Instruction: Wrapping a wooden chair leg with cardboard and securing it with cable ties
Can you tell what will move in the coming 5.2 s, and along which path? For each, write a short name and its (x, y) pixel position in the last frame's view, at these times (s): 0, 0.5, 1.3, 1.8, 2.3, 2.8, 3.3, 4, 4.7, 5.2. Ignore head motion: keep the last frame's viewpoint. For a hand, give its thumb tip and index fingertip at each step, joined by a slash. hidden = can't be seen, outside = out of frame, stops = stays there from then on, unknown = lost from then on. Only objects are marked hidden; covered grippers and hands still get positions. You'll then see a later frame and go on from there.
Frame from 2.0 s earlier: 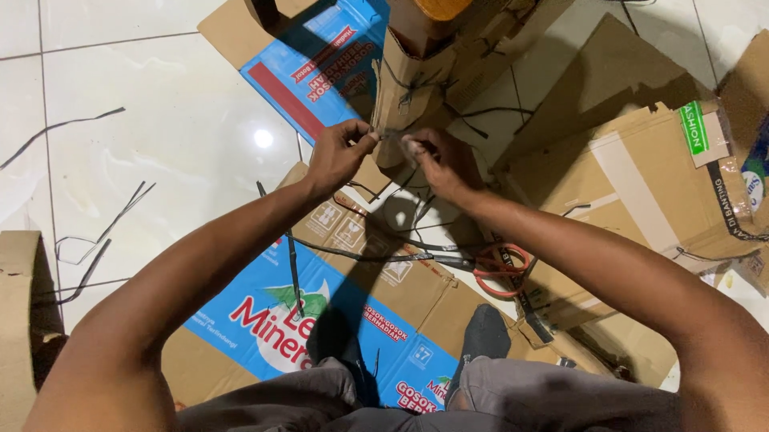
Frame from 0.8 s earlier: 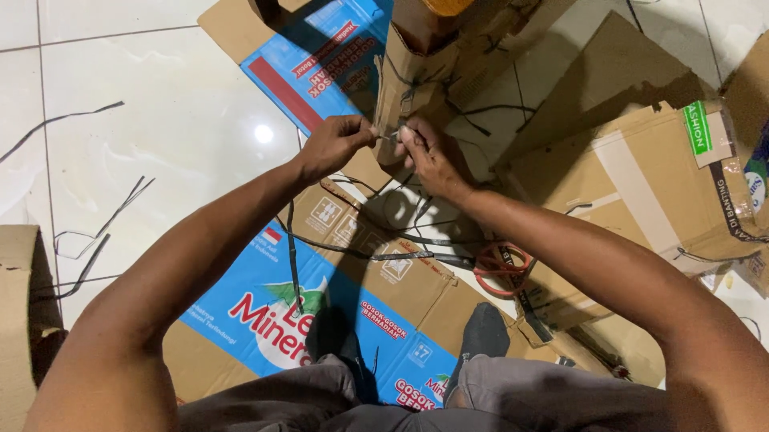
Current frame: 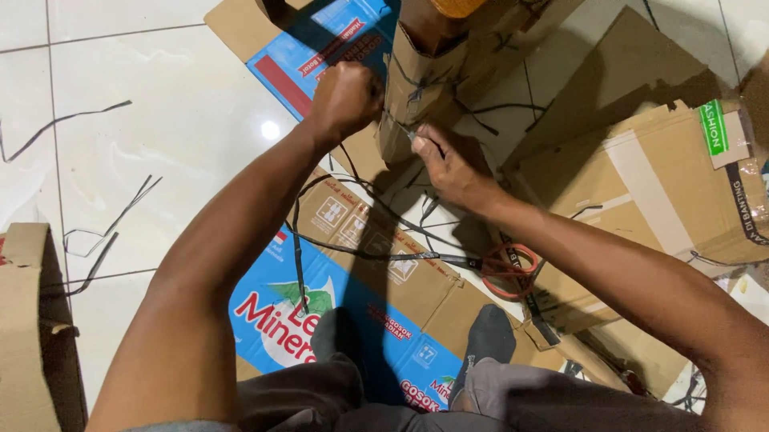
black plastic tie strip: (400, 127) (397, 127) (396, 126) (398, 127) (396, 127) (400, 143) (401, 145) (396, 145) (398, 149) (394, 142)
left hand: (367, 95)/(369, 107) (371, 105)/(361, 127) (372, 120)/(377, 142) (379, 99)/(381, 126) (378, 90)/(380, 118) (396, 141)/(404, 154) (398, 140)/(408, 155) (400, 163)/(403, 169) (395, 175)/(403, 170) (379, 156)/(392, 148)
right hand: (420, 145)/(419, 138) (423, 144)/(423, 148) (424, 141)/(408, 127) (425, 134)/(414, 132) (421, 145)/(419, 139) (406, 150)/(406, 148) (408, 164)/(404, 154) (395, 143)/(405, 139) (403, 142)/(399, 135) (409, 149)/(392, 137)

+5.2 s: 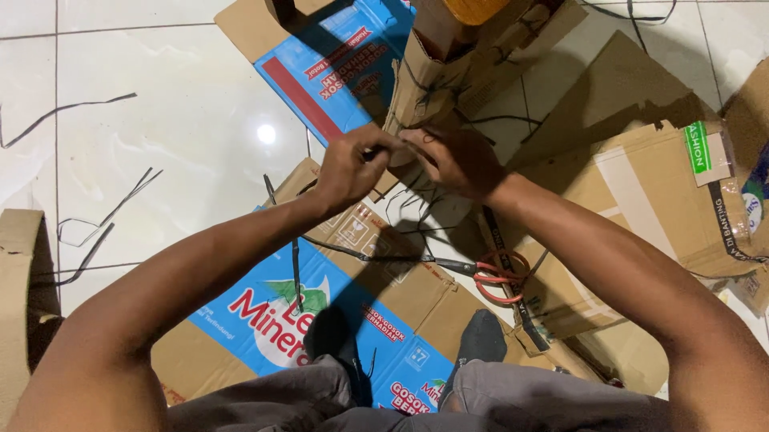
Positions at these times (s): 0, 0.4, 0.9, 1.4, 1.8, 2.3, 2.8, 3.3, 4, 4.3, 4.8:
orange-handled scissors: (481, 271) (481, 271) (481, 271) (481, 271) (481, 271) (481, 271) (481, 271) (481, 271) (478, 267) (478, 267) (499, 219)
left hand: (387, 154)/(400, 146) (387, 145)/(395, 134) (399, 139)/(402, 132) (397, 137)/(400, 133) (398, 133)/(397, 127) (402, 140)/(403, 135) (392, 127)/(383, 127) (396, 123)/(387, 118) (402, 141)/(412, 145) (390, 149)/(400, 145) (387, 153)/(399, 150)
right hand: (416, 149)/(400, 137) (401, 142)/(397, 139) (410, 136)/(407, 131) (409, 140)/(403, 130) (409, 137)/(401, 135) (404, 137)/(401, 145) (431, 146)/(431, 151) (423, 174)/(419, 173) (476, 275)/(465, 245) (493, 284)/(472, 255) (505, 233)/(510, 229)

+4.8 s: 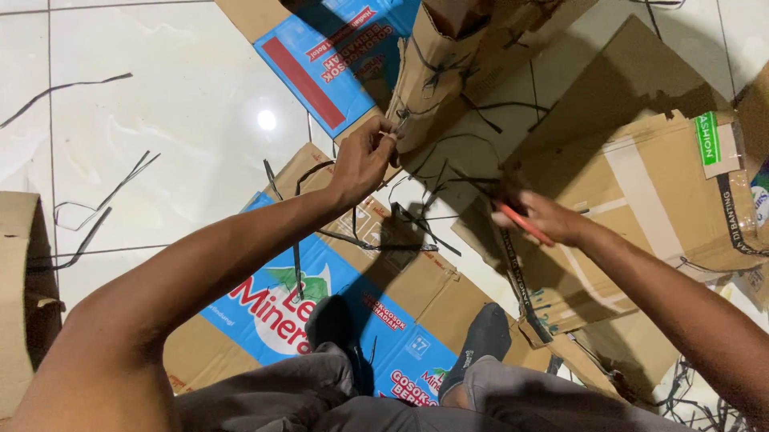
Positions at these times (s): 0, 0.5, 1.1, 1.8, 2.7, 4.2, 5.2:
orange-handled scissors: (505, 209) (440, 161) (440, 158) (430, 155) (455, 218) hidden (462, 217)
plastic-wrapped roll of black twine: hidden hidden hidden hidden hidden outside (407, 207)
black plastic tie strip: (395, 128) (398, 132) (398, 135) (400, 140) (424, 188) outside (432, 349)
left hand: (391, 138)/(403, 136) (393, 140)/(401, 143) (399, 140)/(407, 145) (397, 139)/(405, 145) (429, 183)/(432, 180) outside (395, 264)/(407, 229)
right hand: (510, 223)/(515, 219) (435, 173)/(433, 149) (434, 161)/(431, 144) (407, 159)/(406, 155) (469, 216)/(457, 200) outside (428, 252)/(417, 243)

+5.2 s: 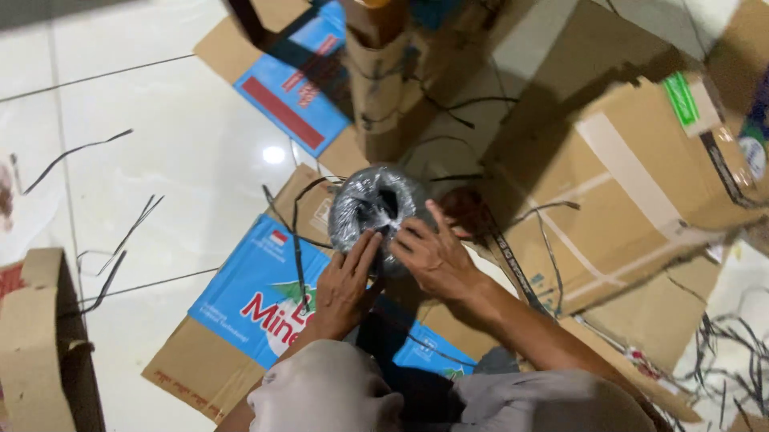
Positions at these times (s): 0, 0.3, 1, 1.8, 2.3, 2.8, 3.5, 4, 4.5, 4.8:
plastic-wrapped roll of black twine: (382, 216) (330, 219) (138, 72) hidden hidden hidden hidden hidden hidden hidden
black plastic tie strip: hidden hidden hidden (176, 117) (338, 209) (374, 227) (343, 205) (319, 200) (328, 207) (326, 220)
left hand: (380, 272)/(382, 237) (332, 275)/(330, 253) (183, 124)/(139, 94) (220, 108)/(223, 119) (346, 223)/(351, 210) (351, 242)/(354, 240) (340, 199)/(342, 208) (254, 190)/(268, 195) (238, 214)/(248, 216) (274, 209)/(276, 213)
right hand: (409, 256)/(396, 249) (355, 257)/(337, 245) (377, 245)/(376, 223) (412, 277)/(412, 265) (372, 240)/(372, 214) (399, 213)/(392, 200) (351, 209)/(353, 207) (382, 203)/(384, 206) (413, 192)/(424, 212) (394, 195)/(413, 215)

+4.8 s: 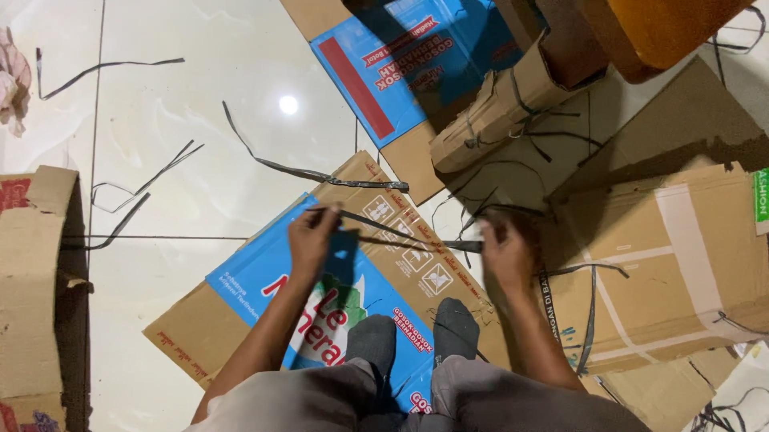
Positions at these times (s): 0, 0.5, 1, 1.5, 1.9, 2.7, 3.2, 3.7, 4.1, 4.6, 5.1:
black plastic tie strip: (390, 230) (448, 210) (456, 172) (476, 175) (495, 179) (498, 162) (468, 151) (439, 140) (432, 138) (441, 174) (446, 182)
left hand: (339, 206)/(339, 210) (402, 219)/(407, 202) (456, 175)/(446, 122) (471, 164)/(462, 123) (483, 156)/(474, 124) (477, 157)/(460, 117) (452, 172)/(437, 122) (429, 139)/(439, 123) (433, 126)/(437, 130) (435, 160)/(442, 162) (445, 174)/(442, 178)
right hand: (470, 224)/(478, 247) (470, 223)/(466, 221) (459, 184)/(467, 184) (472, 166)/(472, 168) (491, 196)/(499, 190) (514, 154)/(508, 166) (466, 155)/(468, 149) (462, 160)/(468, 143) (477, 163)/(477, 162) (458, 194)/(452, 200) (441, 198)/(437, 195)

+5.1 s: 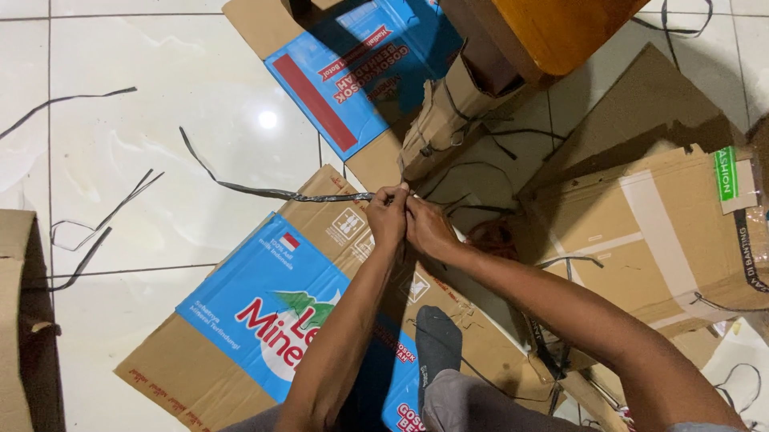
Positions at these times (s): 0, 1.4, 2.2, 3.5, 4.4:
black plastic tie strip: (407, 192) (420, 211) (427, 216) (371, 201) (346, 198)
left hand: (406, 185)/(403, 189) (421, 219)/(418, 212) (431, 215)/(426, 204) (354, 199)/(347, 207) (356, 211)/(349, 207)
right hand: (404, 209)/(400, 206) (424, 210)/(425, 209) (432, 203)/(439, 209) (393, 213)/(394, 207) (376, 190)/(377, 170)

